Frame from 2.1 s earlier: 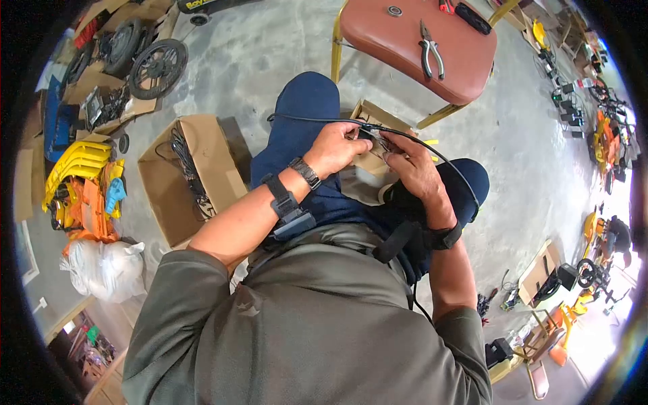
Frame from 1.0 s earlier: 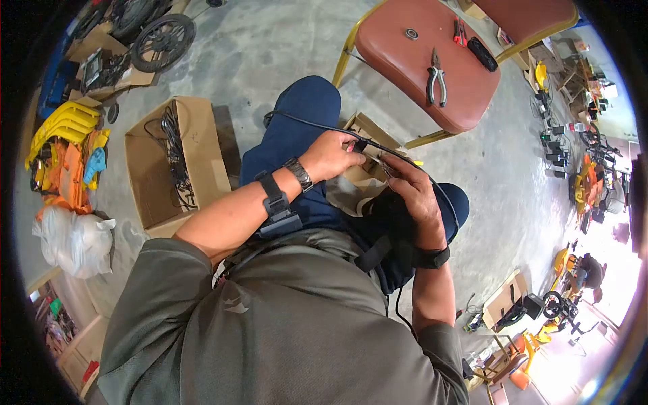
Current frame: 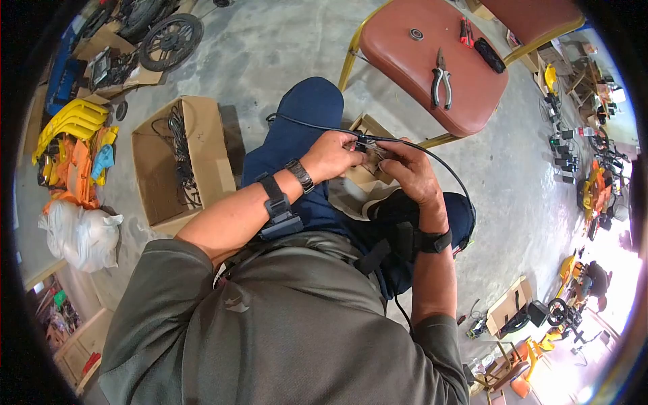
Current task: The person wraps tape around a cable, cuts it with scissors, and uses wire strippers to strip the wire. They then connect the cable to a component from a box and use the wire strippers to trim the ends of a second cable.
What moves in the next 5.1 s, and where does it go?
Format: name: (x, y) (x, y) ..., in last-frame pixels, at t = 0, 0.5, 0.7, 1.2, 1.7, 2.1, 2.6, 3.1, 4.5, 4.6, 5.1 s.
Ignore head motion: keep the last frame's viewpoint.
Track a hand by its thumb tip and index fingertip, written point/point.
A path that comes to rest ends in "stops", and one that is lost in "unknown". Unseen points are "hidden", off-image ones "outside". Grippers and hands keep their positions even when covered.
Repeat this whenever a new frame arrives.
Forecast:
black cable with end connectors: (393, 140) (393, 140) (393, 139) (393, 138) (397, 139) (397, 139) (397, 139) (397, 139) (363, 132) (351, 126) (349, 121)
roll of black electrical tape: (360, 146) (359, 146) (359, 147) (360, 147) (360, 150) (363, 152) (365, 66) (417, 13) (433, 28) stops
small silver scissors: (381, 153) (381, 153) (381, 151) (381, 152) (383, 153) (429, 131) (472, 88) stops
left hand: (366, 159)/(363, 156) (367, 158)/(363, 157) (366, 159)/(360, 160) (366, 159)/(365, 156) (366, 161)/(365, 147) (368, 163)/(370, 152) (371, 81)/(371, 60) (422, 24)/(423, 3) (333, 116)/(343, 112) stops
right hand: (384, 164)/(379, 144) (383, 162)/(379, 145) (385, 162)/(380, 146) (389, 163)/(384, 147) (391, 161)/(386, 148) (433, 150)/(428, 135) (475, 97)/(476, 89) (471, 100)/(477, 87) (368, 136)/(369, 126) (358, 127)/(357, 122) (349, 126)/(350, 126)

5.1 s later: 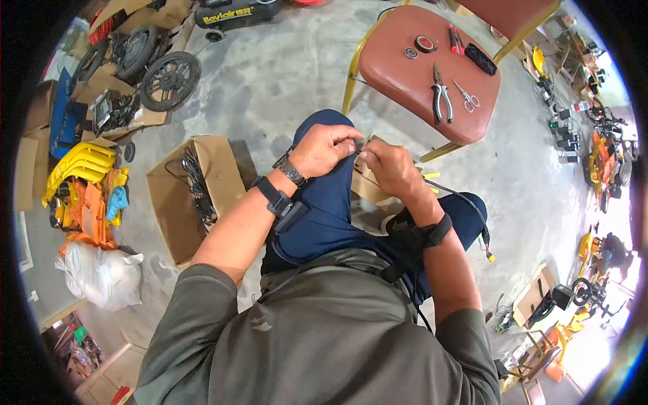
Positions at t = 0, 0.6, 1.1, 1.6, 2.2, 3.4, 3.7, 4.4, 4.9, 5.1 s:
black cable with end connectors: (362, 149) (367, 158) (356, 153) (357, 157) (356, 149) (359, 152) (357, 148) (406, 177) (397, 177) (403, 174)
left hand: (351, 149)/(360, 140) (349, 146)/(364, 139) (347, 145)/(365, 138) (348, 147)/(368, 141) (352, 140)/(368, 135) (353, 140)/(364, 134) (354, 141)/(364, 137) (356, 156)/(355, 150) (352, 161)/(353, 153) (356, 175)/(364, 155)
right hand: (365, 156)/(366, 155) (359, 165)/(364, 157) (354, 155)/(360, 157) (353, 163)/(364, 161) (357, 157)/(364, 153) (361, 163)/(359, 159) (357, 153)/(355, 158) (432, 194)/(435, 191) (474, 222)/(476, 225) (475, 219)/(477, 220)

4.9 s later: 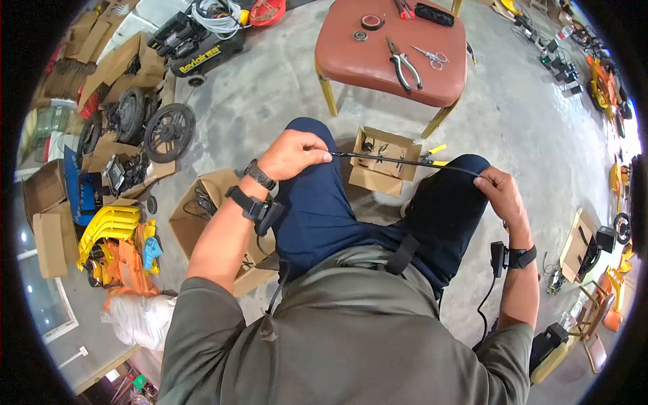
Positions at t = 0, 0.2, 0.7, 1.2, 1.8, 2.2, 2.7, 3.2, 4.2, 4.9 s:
black cable with end connectors: (383, 159) (387, 154) (390, 157) (394, 156) (412, 164) (405, 192) (387, 198) (399, 182) (379, 168) (387, 174)
yellow-handled wire strippers: (431, 156) (431, 156) (431, 156) (431, 156) (431, 156) (431, 156) (436, 151) (467, 140) (453, 47) (453, 47)
left hand: (327, 157)/(328, 149) (332, 169)/(337, 147) (347, 165)/(347, 153) (352, 163)/(349, 156) (353, 170)/(353, 160) (342, 186)/(338, 183) (341, 171)/(337, 171) (343, 170)/(340, 169) (332, 160)/(331, 154) (285, 162)/(279, 158)
right hand: (477, 181)/(481, 185) (476, 178)/(479, 179) (475, 175)/(477, 174) (474, 174)/(477, 173) (490, 167)/(485, 172) (470, 172)/(468, 171) (438, 163)/(437, 160) (467, 150)/(468, 150) (448, 196)/(443, 192) (485, 205)/(491, 204)

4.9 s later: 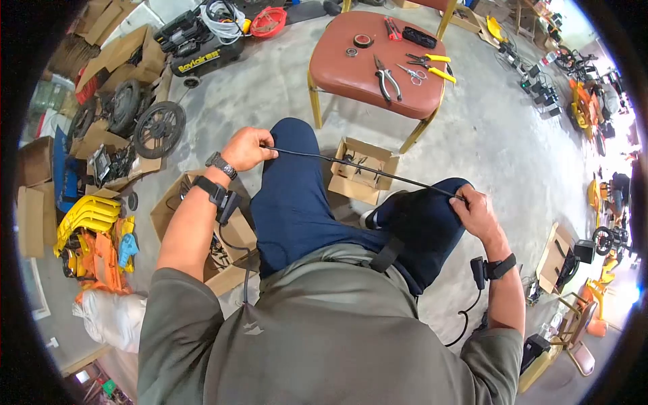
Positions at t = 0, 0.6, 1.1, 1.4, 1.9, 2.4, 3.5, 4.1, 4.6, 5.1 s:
black cable with end connectors: (367, 169) (360, 169) (360, 170) (360, 170) (357, 167) (365, 192) (359, 196) (358, 189) (367, 175) (361, 188)
left hand: (275, 155)/(269, 151) (263, 137)/(249, 150) (261, 137)/(248, 151) (256, 139)/(245, 152) (258, 139)/(245, 153) (242, 161)/(241, 158) (243, 160)/(249, 159) (241, 163)/(247, 155) (293, 169)/(294, 148) (353, 192)/(353, 187)
right hand: (456, 201)/(462, 200) (461, 196)/(472, 201) (457, 190)/(471, 199) (457, 188)/(471, 196) (458, 186)/(471, 194) (467, 215)/(466, 210) (450, 207)/(448, 206) (456, 205)/(455, 196) (444, 187)/(444, 171) (368, 194)/(370, 188)

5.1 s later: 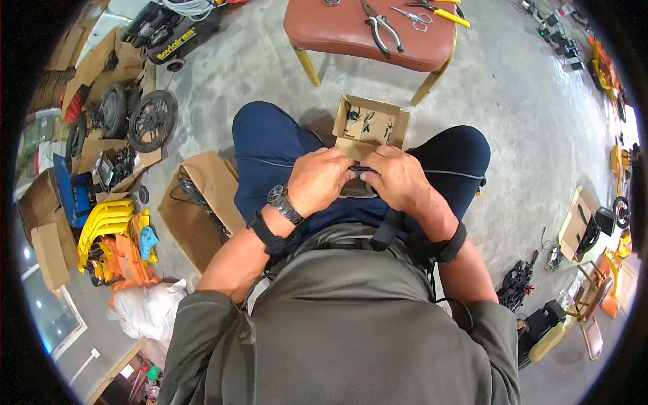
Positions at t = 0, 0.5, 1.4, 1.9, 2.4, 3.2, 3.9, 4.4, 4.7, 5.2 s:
black cable with end connectors: (358, 168) (348, 174) (338, 188) (343, 178) (343, 171) (346, 174) (347, 177) (351, 178) (348, 173) (349, 170)
left hand: (349, 174)/(349, 167) (350, 183)/(338, 180) (347, 197)/(339, 190) (343, 185)/(333, 181) (338, 178)/(334, 170) (338, 177)/(334, 174) (346, 184)/(335, 178) (345, 189)/(335, 184) (343, 183)/(336, 177) (344, 178)/(331, 173)
right hand: (368, 176)/(370, 168) (360, 179)/(359, 172) (355, 190)/(354, 187) (360, 183)/(363, 177) (359, 179)/(362, 172) (354, 181)/(366, 180) (352, 185)/(365, 182) (358, 185)/(361, 177) (359, 182)/(364, 177) (358, 179)/(368, 180)

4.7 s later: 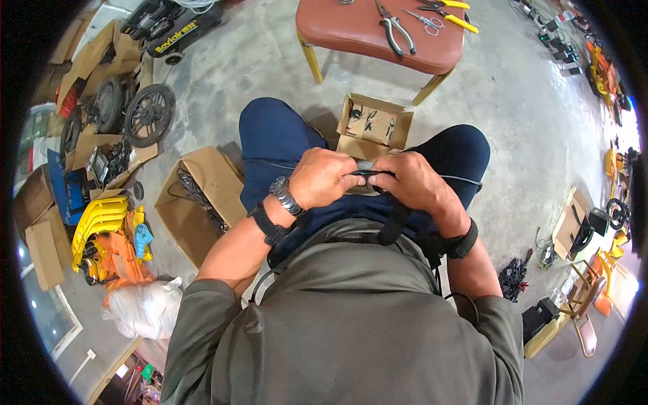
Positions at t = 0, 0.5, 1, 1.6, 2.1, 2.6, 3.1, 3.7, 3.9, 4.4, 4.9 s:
black cable with end connectors: (364, 172) (365, 169) (362, 144) (392, 116) outside outside outside outside stops
left hand: (358, 181)/(350, 176) (359, 176)/(346, 171) (324, 152)/(313, 143) (232, 129)/(223, 118) (239, 5)/(236, 4) outside outside outside (259, 45)/(257, 50) (239, 120)/(242, 123) unknown
right hand: (374, 181)/(378, 176) (374, 178)/(382, 178) (430, 162)/(434, 163) (496, 146)/(497, 153) (519, 42)/(515, 45) outside outside (481, 24)/(480, 20) (510, 94)/(510, 94) (512, 187)/(506, 189) (465, 169)/(468, 159)

